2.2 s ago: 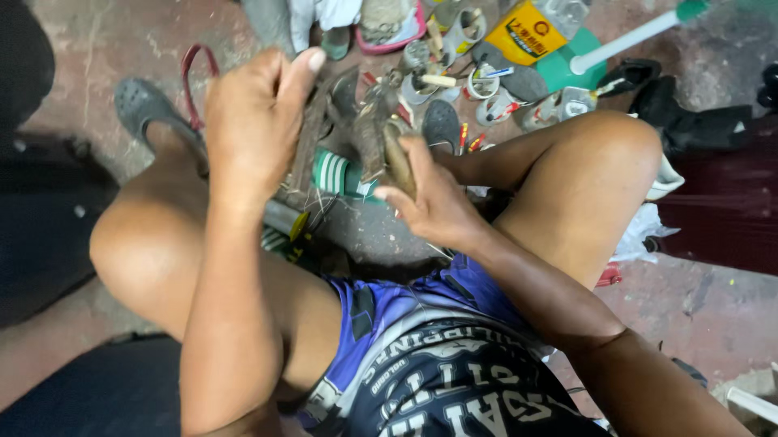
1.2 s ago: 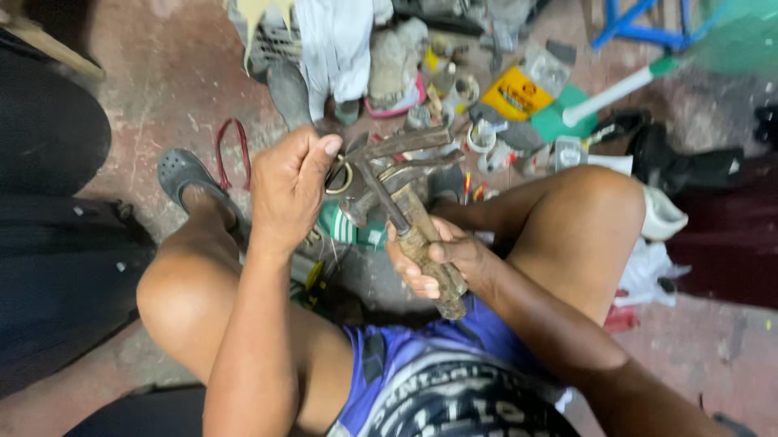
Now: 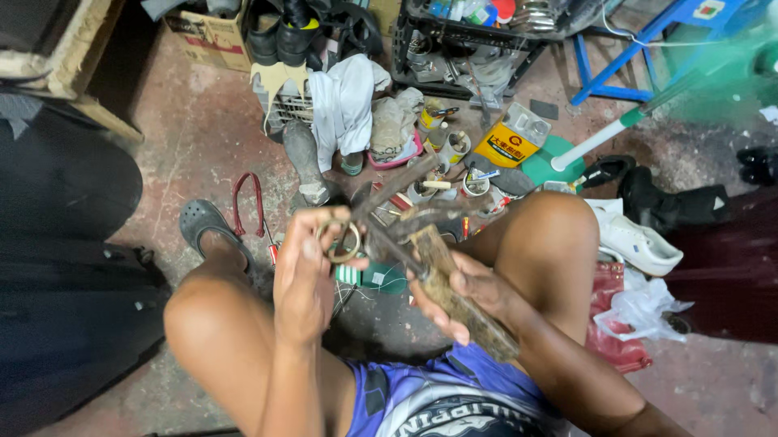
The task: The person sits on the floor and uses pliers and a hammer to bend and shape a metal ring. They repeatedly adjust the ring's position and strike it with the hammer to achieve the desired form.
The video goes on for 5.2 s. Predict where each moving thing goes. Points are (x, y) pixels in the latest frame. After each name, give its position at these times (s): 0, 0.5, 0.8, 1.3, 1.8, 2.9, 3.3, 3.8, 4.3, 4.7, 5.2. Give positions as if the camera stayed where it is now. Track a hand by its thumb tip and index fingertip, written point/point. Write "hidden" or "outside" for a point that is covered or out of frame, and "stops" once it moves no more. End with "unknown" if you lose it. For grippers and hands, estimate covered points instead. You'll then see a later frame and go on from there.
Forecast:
brass metal ring: (340, 240) (369, 315) (362, 317) (353, 344) (348, 363) (416, 339) (459, 323) (406, 289) (334, 241) (273, 251) (366, 254)
wooden-handled hammer: (428, 237) (465, 294) (466, 311) (491, 313) (451, 412) (472, 319) (514, 316) (548, 324) (446, 294) (391, 336) (416, 345)
T-shaped metal tool with wooden handle: (399, 249) (425, 331) (416, 331) (396, 331) (370, 340) (398, 319) (433, 326) (391, 297) (319, 255) (287, 277) (327, 242)
left hand: (309, 234)/(340, 215) (337, 312)/(369, 284) (355, 325)/(371, 289) (348, 341)/(346, 317) (342, 367)/(334, 322) (431, 367)/(399, 307) (418, 309)/(443, 301) (375, 272)/(386, 292) (297, 233)/(325, 246) (241, 243)/(272, 253) (357, 241)/(349, 238)
right hand: (459, 277)/(411, 275) (480, 347)/(444, 326) (469, 348)/(438, 331) (486, 327)/(477, 306) (427, 415)/(423, 369) (427, 360)/(432, 329) (471, 327)/(473, 301) (514, 342)/(504, 320) (426, 307)/(421, 284) (399, 339)/(379, 324) (371, 252)/(371, 246)

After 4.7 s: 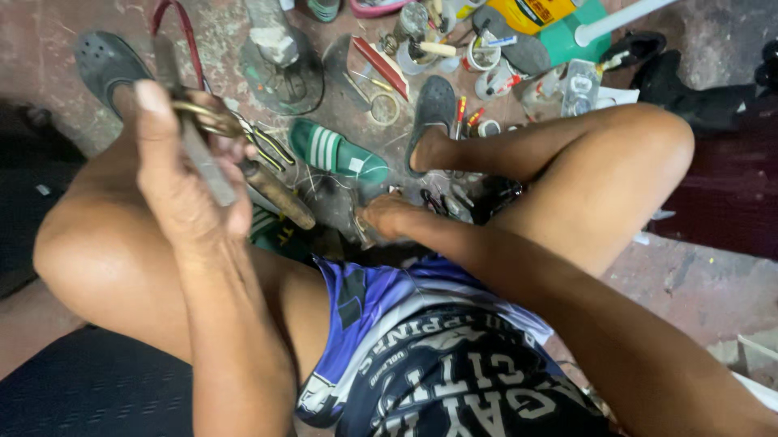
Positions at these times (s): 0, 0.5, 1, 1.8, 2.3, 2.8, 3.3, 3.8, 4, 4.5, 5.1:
brass metal ring: (207, 118) (354, 133) hidden hidden (532, 266) (458, 241) (465, 215) (484, 184) (477, 191) (467, 174) (462, 223)
wooden-handled hammer: (362, 223) (388, 233) (388, 233) (388, 233) (388, 233) (388, 233) (388, 233) (388, 233) (389, 232) (389, 223) (463, 119)
T-shaped metal tool with wooden handle: (237, 164) (307, 117) (406, 251) (417, 264) (352, 243) (350, 186) (382, 173) (413, 163) stops
left hand: (146, 100)/(206, 120) (342, 111)/(328, 106) (410, 227)/(415, 258) (432, 249)/(423, 274) (322, 187)/(339, 210) (389, 176)/(373, 190) (433, 168)/(414, 174) (347, 189)/(338, 200) (369, 213)/(353, 213) (379, 217)/(368, 215) (429, 192)/(420, 173)
right hand: (375, 231)/(352, 213) (364, 131)/(361, 121) (434, 289)/(453, 299) (446, 305)/(462, 306) (565, 261)/(550, 276) (485, 221)/(490, 253) (483, 211)/(471, 230) (502, 188)/(490, 206) (493, 202)/(476, 213) (492, 181)/(471, 202) (488, 213)/(468, 235)

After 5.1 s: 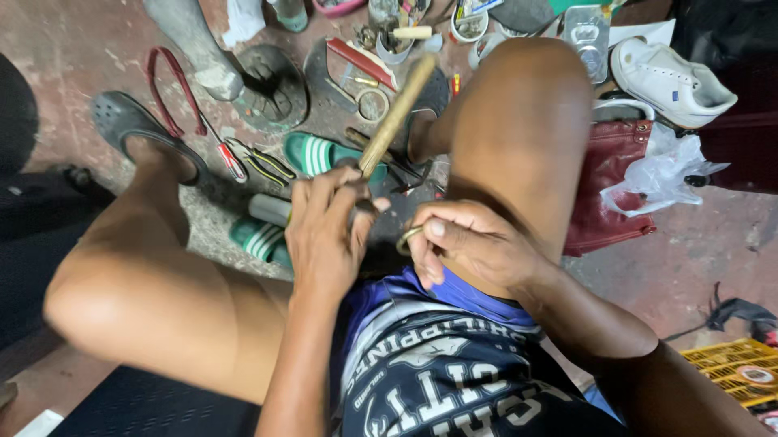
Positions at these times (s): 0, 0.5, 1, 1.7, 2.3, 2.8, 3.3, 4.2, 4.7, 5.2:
brass metal ring: (411, 238) (397, 254) (411, 250) (400, 258) (398, 254) (390, 272) (386, 273) (383, 272) (373, 276) (382, 278)
wooden-handled hammer: (389, 127) (330, 185) (305, 204) (298, 196) (288, 207) (304, 238) (312, 243) (318, 243) stops
left hand: (380, 205)/(364, 189) (388, 253)/(373, 245) (420, 268)/(400, 246) (419, 257)/(394, 249) (400, 267)/(390, 247) (386, 292)/(383, 269) (387, 285)/(375, 260) (394, 279)/(378, 268) (393, 273)/(382, 271) (401, 281)/(384, 271)
right hand: (435, 224)/(421, 249) (421, 239)/(412, 273) (424, 236)/(425, 263) (395, 238)/(411, 249) (399, 238)/(412, 261) (405, 258)/(400, 285) (397, 266)/(391, 286) (377, 266)/(392, 257) (365, 264)/(389, 264) (373, 262)/(395, 262)

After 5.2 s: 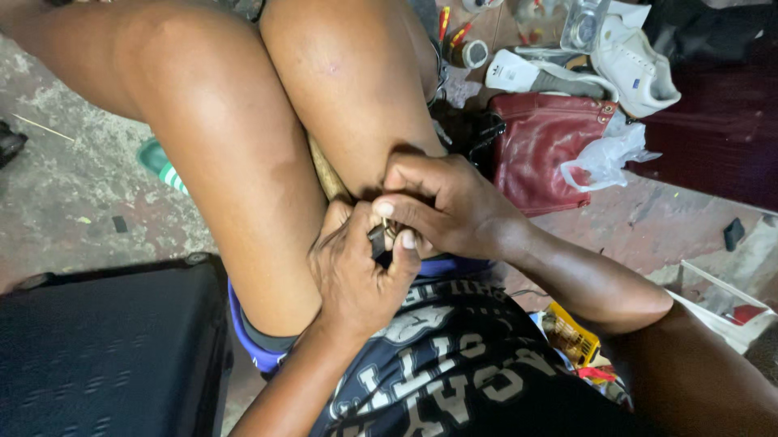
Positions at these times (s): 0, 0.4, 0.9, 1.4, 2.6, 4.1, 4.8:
brass metal ring: (389, 227) (406, 210) (422, 251) (436, 234) (306, 178) (421, 156) (424, 157)
wooden-handled hammer: (328, 176) (331, 175) (341, 186) (347, 176) (413, 238) stops
left hand: (417, 234)/(389, 220) (411, 238)/(382, 225) (444, 277)/(414, 235) (413, 226)/(414, 216) (291, 189)/(283, 167) (385, 176)/(386, 147) (395, 174)/(390, 140)
right hand: (381, 208)/(404, 210) (381, 219)/(391, 208) (420, 241)/(427, 237) (420, 226)/(424, 204) (428, 142)/(455, 115) (462, 224)/(466, 204) (460, 228)/(441, 219)

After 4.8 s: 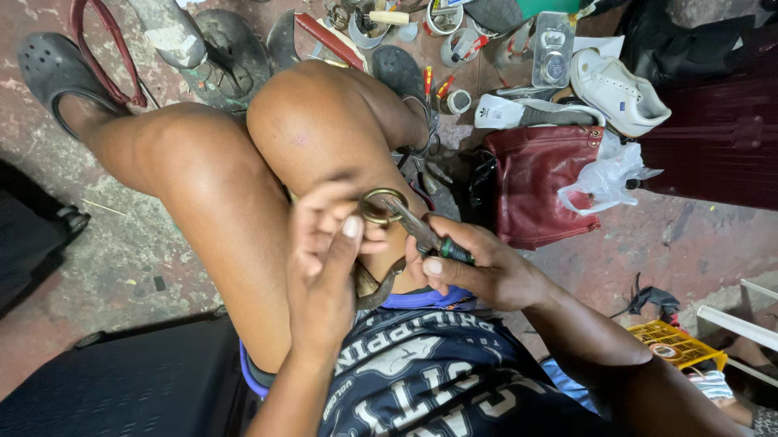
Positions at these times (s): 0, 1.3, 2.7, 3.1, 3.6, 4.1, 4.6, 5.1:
brass metal ring: (383, 206) (495, 147) hidden hidden hidden hidden hidden hidden
wooden-handled hammer: (368, 282) (286, 236) (378, 183) (373, 184) (367, 166) stops
T-shaped metal tool with wooden handle: hidden hidden (374, 160) (374, 160) (374, 160) (366, 153) (318, 65) (324, 71)
green-handled pliers: (428, 237) (522, 197) (673, 268) (680, 268) (688, 277) (693, 282) (697, 300) (678, 270)
left hand: (354, 224)/(350, 196) (250, 286)/(263, 276) (376, 175)/(377, 171) (389, 211)/(378, 219) (398, 167)/(399, 180) (372, 133)/(382, 150) (316, 60)/(327, 66) (233, 132)/(207, 148)
right hand: (424, 266)/(410, 259) (505, 231)/(491, 213) (697, 244)/(672, 243) (703, 264)/(685, 246) (658, 288)/(702, 254) (698, 298)/(707, 267) (661, 310)/(699, 283) (673, 301)/(692, 291)

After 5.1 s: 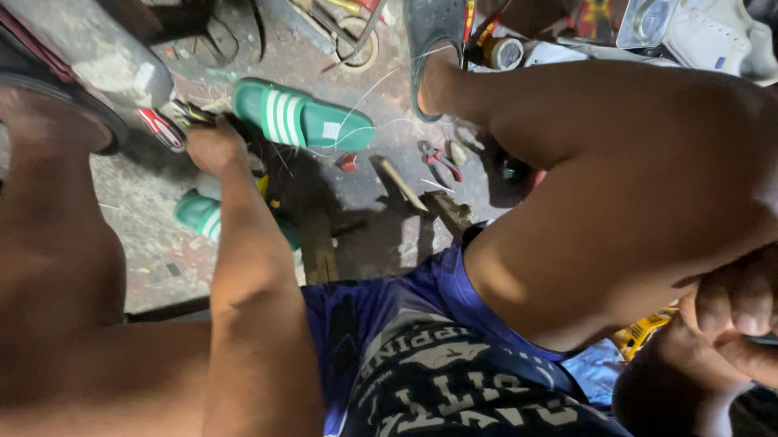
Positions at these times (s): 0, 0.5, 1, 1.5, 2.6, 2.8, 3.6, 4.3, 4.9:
brass metal ring: hidden hidden hidden hidden (527, 239) (455, 243) (341, 251) (325, 300) (338, 298)
wooden-handled hammer: (399, 183) (399, 183) (401, 195) (403, 207) (379, 320) (399, 349) (368, 353) stops
green-handled pliers: (766, 313) (760, 289) (740, 312) hidden (528, 297) (474, 292) (396, 265) (389, 295) (403, 298)
yellow and black pliers: (198, 117) (266, 178) (414, 184) (394, 181) (363, 388) (380, 372) (231, 416) (204, 342) (211, 334)
left hand: (219, 93)/(190, 114) (240, 149)/(256, 168) (441, 186)/(441, 171) (406, 187)/(406, 177) (401, 365)/(368, 346) (411, 370)/(384, 365) (283, 414)/(295, 399) (290, 309)/(297, 303) (304, 312)/(311, 308)
right hand: (741, 329)/(766, 320) outside outside/(770, 275) (767, 342)/(768, 301) (456, 354)/(475, 298) (419, 355)/(439, 311) (380, 298)/(375, 265) (378, 323)/(345, 282) (405, 322)/(384, 274)

